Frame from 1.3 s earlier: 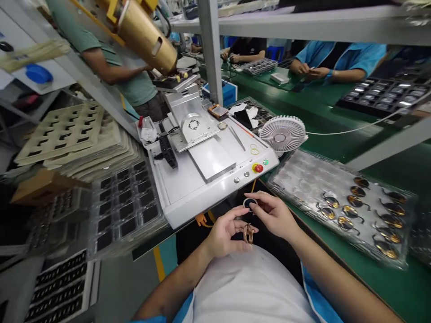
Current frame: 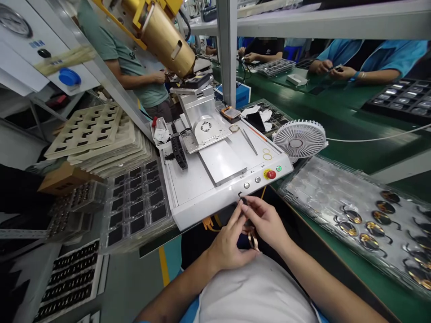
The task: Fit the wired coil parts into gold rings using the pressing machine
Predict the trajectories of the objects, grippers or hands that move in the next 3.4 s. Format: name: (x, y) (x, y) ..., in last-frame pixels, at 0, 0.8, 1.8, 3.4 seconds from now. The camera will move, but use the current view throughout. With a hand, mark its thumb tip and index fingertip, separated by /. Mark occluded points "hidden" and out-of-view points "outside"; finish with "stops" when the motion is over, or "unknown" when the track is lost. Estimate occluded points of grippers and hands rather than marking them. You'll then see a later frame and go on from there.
gold ring: (253, 240) (241, 227) (238, 228) (234, 220)
black wired coil part: (244, 200) (252, 215) (240, 227) (235, 220)
left hand: (259, 257)/(248, 211) (246, 244)/(238, 215) (240, 243)/(231, 216) (242, 232)/(229, 204)
right hand: (242, 208)/(240, 201) (247, 211)/(252, 217) (237, 228)/(244, 219) (234, 222)/(244, 224)

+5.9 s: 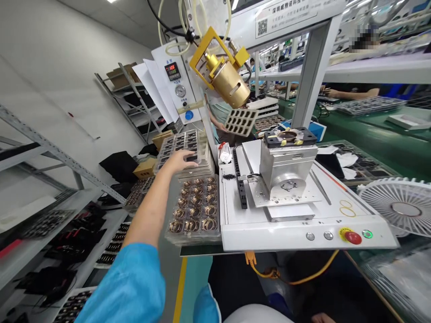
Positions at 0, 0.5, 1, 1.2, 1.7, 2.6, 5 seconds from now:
clear tray of assembled parts: (181, 151) (187, 144) stops
gold ring: (290, 135) (290, 135) (290, 135) (290, 135) (287, 131) (319, 113) (293, 286)
gold ring: hidden (212, 181) (215, 178) (226, 166) (272, 125) hidden hidden
left hand: (200, 165)/(195, 154) (212, 180)/(213, 180) (215, 179)/(214, 182) (231, 172)/(224, 179) (284, 125)/(271, 132) (307, 121)/(285, 136) (299, 295)/(294, 273)

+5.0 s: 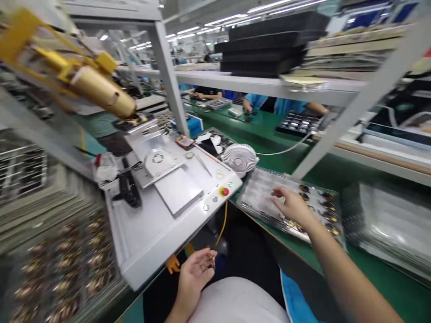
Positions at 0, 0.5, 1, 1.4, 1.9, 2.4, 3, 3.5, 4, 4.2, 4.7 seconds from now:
gold ring: (209, 262) (210, 263) (211, 265) (212, 267) (201, 271) (201, 274) (201, 273) (186, 269) (185, 267) (199, 262) (203, 259)
black wired coil part: (304, 188) (306, 186) (301, 186) (216, 233) (200, 231) (195, 228) (192, 235) (182, 244) (177, 239) (180, 229) (189, 221)
right hand: (273, 197)/(271, 192) (296, 186)/(300, 182) (293, 185)/(290, 184) (217, 232)/(212, 228) (205, 230)/(201, 222) (201, 225)/(206, 226) (200, 231)/(196, 227) (193, 235)/(195, 242) (199, 190)/(206, 186) (192, 219)/(195, 215) (191, 221)/(192, 218)

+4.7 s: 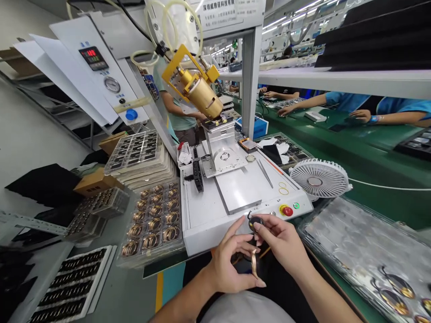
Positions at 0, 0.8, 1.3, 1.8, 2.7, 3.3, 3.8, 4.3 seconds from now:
gold ring: (255, 265) (240, 247) (242, 256) (242, 255) (248, 267) (233, 253) (235, 244) (237, 244)
black wired coil part: (255, 223) (259, 240) (244, 255) (243, 254) (248, 266) (234, 253) (235, 244) (238, 244)
left hand: (266, 296)/(253, 237) (241, 261)/(240, 236) (245, 278)/(238, 243) (245, 276)/(236, 242) (252, 290)/(244, 256) (234, 265)/(233, 243) (243, 257)/(229, 225) (246, 254)/(235, 227)
right hand: (252, 223)/(250, 219) (257, 235)/(261, 242) (241, 257)/(254, 251) (239, 255)/(249, 243) (242, 261)/(255, 270) (254, 221)/(260, 227) (253, 208)/(262, 213) (241, 247)/(246, 254)

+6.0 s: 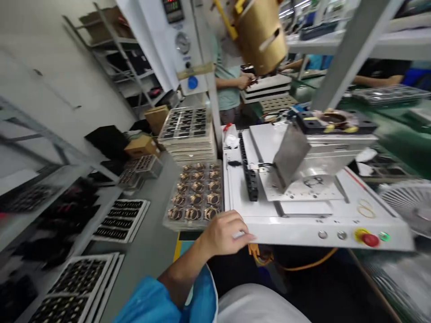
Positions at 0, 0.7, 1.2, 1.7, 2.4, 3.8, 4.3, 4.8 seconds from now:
gold ring: (333, 118) (333, 118) (333, 118) (339, 112) outside hidden (331, 276) (321, 274)
gold ring: hidden (198, 168) (187, 179) (223, 174) (301, 122) (291, 123) hidden hidden
left hand: (253, 235)/(247, 236) (211, 165)/(200, 170) (204, 176)/(203, 177) (244, 183)/(243, 182) (354, 94)/(316, 120) (319, 283)/(311, 260) (336, 281)/(325, 260) (329, 289)/(317, 265)

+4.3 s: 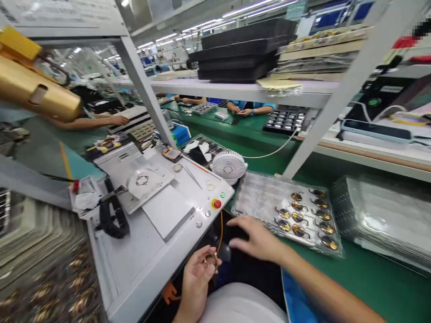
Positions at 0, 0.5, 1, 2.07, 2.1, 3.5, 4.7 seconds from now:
gold ring: (211, 261) (210, 264) (207, 267) (191, 292) (191, 293) (207, 291) (190, 275)
black wired coil part: (296, 196) (293, 201) hidden (168, 273) (168, 274) (178, 259) (178, 281)
left hand: (212, 263)/(209, 248) (214, 274)/(210, 255) (213, 284)/(207, 259) (186, 319)/(189, 253) (186, 319)/(189, 253) (221, 310)/(196, 260) (197, 296)/(184, 262)
right hand: (234, 242)/(231, 225) (291, 192)/(297, 203) unknown

